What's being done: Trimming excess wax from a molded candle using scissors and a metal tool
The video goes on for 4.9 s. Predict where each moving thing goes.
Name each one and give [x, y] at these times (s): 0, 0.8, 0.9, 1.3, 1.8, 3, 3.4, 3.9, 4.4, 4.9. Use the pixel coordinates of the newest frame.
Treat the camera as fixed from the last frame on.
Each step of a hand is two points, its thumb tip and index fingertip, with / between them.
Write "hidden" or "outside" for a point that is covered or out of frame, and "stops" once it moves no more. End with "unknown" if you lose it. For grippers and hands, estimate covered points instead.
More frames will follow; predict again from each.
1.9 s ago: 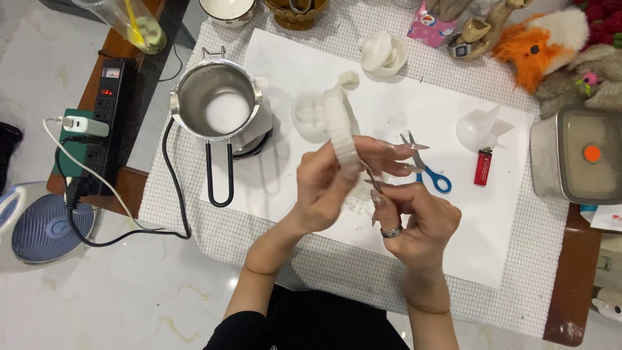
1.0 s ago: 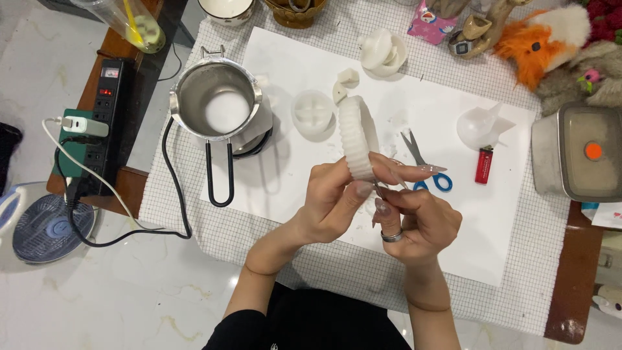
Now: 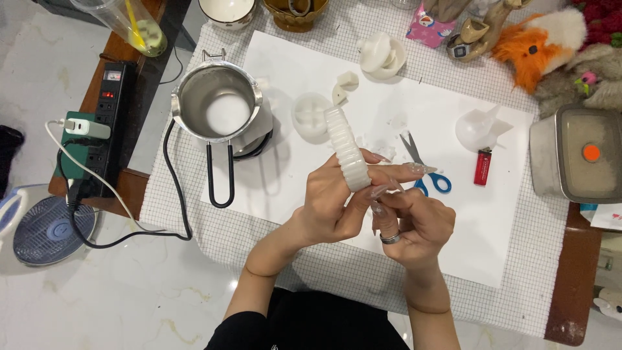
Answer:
white ribbed wax ring: [347, 149] [350, 144] [352, 126] [360, 147] [351, 145] [371, 130] [355, 141] [348, 140] [342, 115] [365, 131]
thin metal carving tool: hidden [378, 188] [379, 192] [387, 199] [386, 198] [387, 186] [382, 195] [385, 195] [377, 188] [383, 191]
left hand: [380, 185]/[390, 188] [355, 172]/[395, 144] [351, 156]/[381, 120] [369, 181]/[405, 181] [374, 181]/[403, 172] [367, 160]/[400, 122] [383, 176]/[404, 170] [382, 170]/[408, 165] [338, 136]/[352, 81] [357, 158]/[394, 128]
right hand: [379, 203]/[382, 203] [380, 194]/[386, 194] [382, 196]/[384, 194] [386, 199]/[395, 212] [381, 200]/[383, 209] [385, 184]/[392, 191] [383, 191]/[388, 198] [377, 187]/[378, 197] [377, 188]/[381, 192] [380, 184]/[386, 188]

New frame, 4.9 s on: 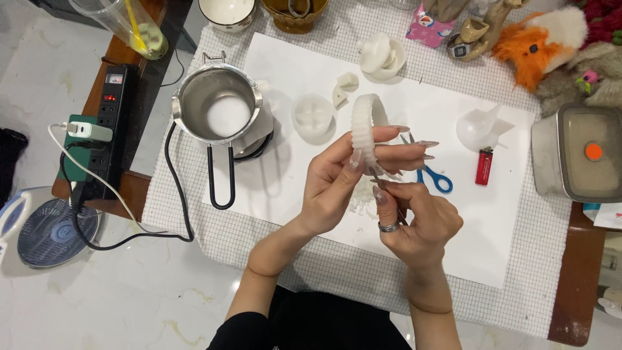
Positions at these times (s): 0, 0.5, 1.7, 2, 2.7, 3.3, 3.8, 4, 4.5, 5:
white ribbed wax ring: [366, 134] [360, 142] [338, 144] [349, 124] [357, 145] [350, 151] [347, 153] [347, 150] [349, 138] [355, 127]
left hand: [359, 161]/[395, 130] [376, 183]/[392, 141] [329, 161]/[373, 131] [363, 162]/[369, 110] [377, 187]/[382, 144] [375, 187]/[377, 155] [370, 186]/[376, 160] [371, 182]/[379, 158] [377, 167]/[381, 147] [361, 157]/[376, 115]
right hand: [382, 186]/[388, 190] [388, 197]/[394, 201] [383, 187]/[385, 193] [387, 191]/[390, 195] [388, 202]/[389, 207] [384, 202]/[387, 209] [388, 201]/[388, 208] [386, 199]/[389, 206] [391, 186]/[392, 193] [384, 192]/[383, 192]

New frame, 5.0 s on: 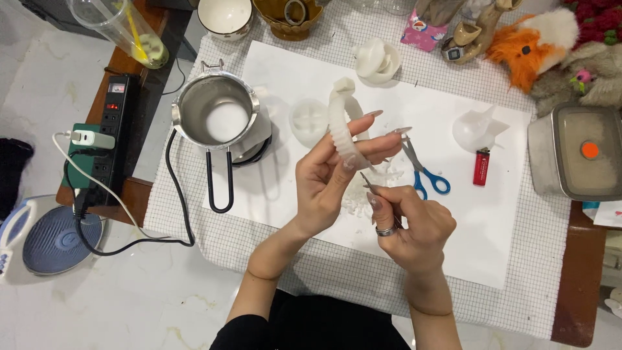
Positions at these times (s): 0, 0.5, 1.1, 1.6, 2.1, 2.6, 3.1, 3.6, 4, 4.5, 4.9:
white ribbed wax ring: [346, 130] [337, 138] [334, 138] [324, 128] [346, 141] [352, 147] [345, 155] [343, 161] [341, 156] [341, 130] [342, 130]
thin metal carving tool: [374, 190] [370, 189] [379, 191] [378, 181] [381, 191] [383, 203] [382, 208] [392, 214] [392, 211] [384, 208] [383, 203]
left hand: [352, 159]/[367, 118] [328, 157]/[350, 110] [340, 168]/[354, 114] [323, 151]/[337, 104] [352, 168]/[375, 131] [354, 177]/[370, 136] [354, 195]/[374, 164] [374, 197]/[382, 174] [377, 191]/[385, 170] [351, 161]/[352, 110] [346, 161]/[369, 135]
right hand: [378, 193]/[378, 193] [369, 189]/[376, 195] [371, 184]/[377, 190] [376, 181]/[381, 186] [377, 190]/[383, 192] [376, 200]/[387, 199] [378, 206]/[384, 201] [390, 200]/[387, 210] [379, 192]/[388, 211] [381, 200]/[380, 203] [376, 193]/[377, 194]

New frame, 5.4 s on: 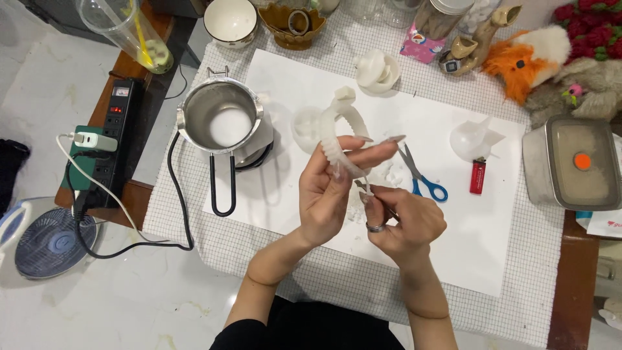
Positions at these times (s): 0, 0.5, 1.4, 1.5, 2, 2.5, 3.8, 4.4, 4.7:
white ribbed wax ring: [342, 140] [353, 162] [348, 170] [347, 163] [356, 143] [354, 145] [355, 151] [366, 144] [356, 156]
thin metal carving tool: [378, 201] [389, 218] [400, 222] [402, 219] [389, 199] [388, 199] [394, 202] [392, 205] [395, 211]
left hand: [341, 170]/[361, 145] [374, 202]/[388, 179] [382, 201]/[396, 195] [395, 192]/[400, 180] [362, 165]/[376, 120] [356, 172]/[378, 137] [383, 189]/[389, 158] [367, 176]/[395, 143] [389, 202]/[405, 175]
right hand: [374, 192]/[376, 197] [385, 207]/[386, 213] [388, 206]/[396, 224] [387, 202]/[396, 218] [382, 188]/[386, 201] [381, 191]/[389, 202] [386, 193]/[387, 202] [387, 193]/[387, 201] [388, 204]/[393, 208]

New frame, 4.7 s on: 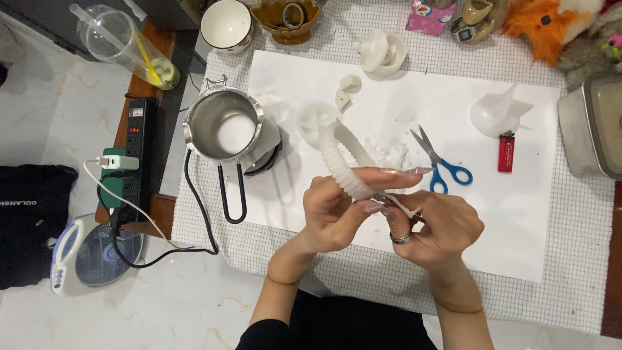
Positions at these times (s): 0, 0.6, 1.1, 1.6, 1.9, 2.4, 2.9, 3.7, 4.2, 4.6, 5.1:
white ribbed wax ring: [345, 158] [354, 165] [349, 183] [337, 172] [344, 140] [344, 130] [342, 128] [351, 156] [345, 151] [354, 141] [341, 159]
thin metal carving tool: [399, 208] [392, 216] [401, 238] [398, 212] [423, 198] [410, 171] [394, 186] [390, 206] [389, 195] [405, 191] [391, 185]
left hand: [384, 204]/[399, 173] [382, 213]/[389, 188] [386, 233]/[397, 225] [386, 208]/[397, 197] [348, 174]/[357, 114] [329, 143]/[365, 128] [345, 155]/[373, 125] [356, 205]/[401, 194] [364, 194]/[397, 177] [351, 182]/[392, 175] [317, 133]/[355, 110]
right hand: [391, 202]/[398, 205] [382, 209]/[390, 210] [389, 225]/[404, 241] [389, 208]/[404, 221] [417, 188]/[417, 191] [413, 169]/[402, 155] [389, 178]/[397, 162] [384, 198]/[389, 198] [388, 189]/[394, 200] [396, 175]/[404, 187] [387, 180]/[386, 158]

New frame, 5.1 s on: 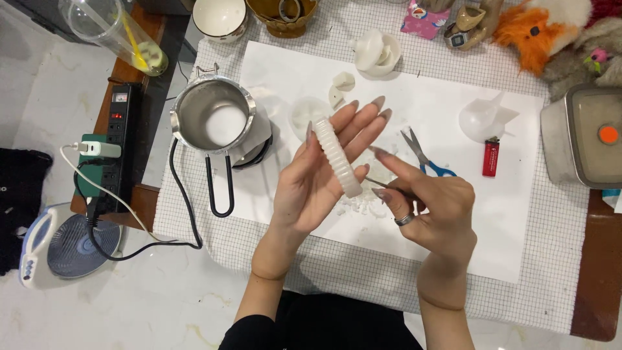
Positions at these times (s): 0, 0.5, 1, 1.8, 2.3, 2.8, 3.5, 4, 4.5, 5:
white ribbed wax ring: [337, 157] [336, 145] [357, 131] [335, 121] [354, 142] [358, 147] [353, 159] [344, 132] [353, 144] [354, 153]
thin metal carving tool: [386, 187] [367, 183] [404, 159] [409, 181] [398, 202] [386, 207] [389, 217] [398, 201] [388, 199] [391, 203]
left hand: [315, 131]/[354, 108] [317, 125]/[342, 102] [353, 143]/[387, 123] [345, 147]/[358, 102] [357, 182]/[401, 170] [357, 194]/[401, 186] [366, 208]/[393, 206] [345, 175]/[385, 167] [357, 191]/[394, 181] [371, 198]/[396, 188]
right hand: [382, 181]/[382, 158] [364, 185]/[358, 170] [400, 159]/[405, 160] [398, 168]/[401, 174] [389, 187]/[398, 192] [387, 200]/[392, 202] [387, 201]/[393, 214] [389, 193]/[394, 201] [381, 196]/[390, 200] [389, 196]/[394, 209]

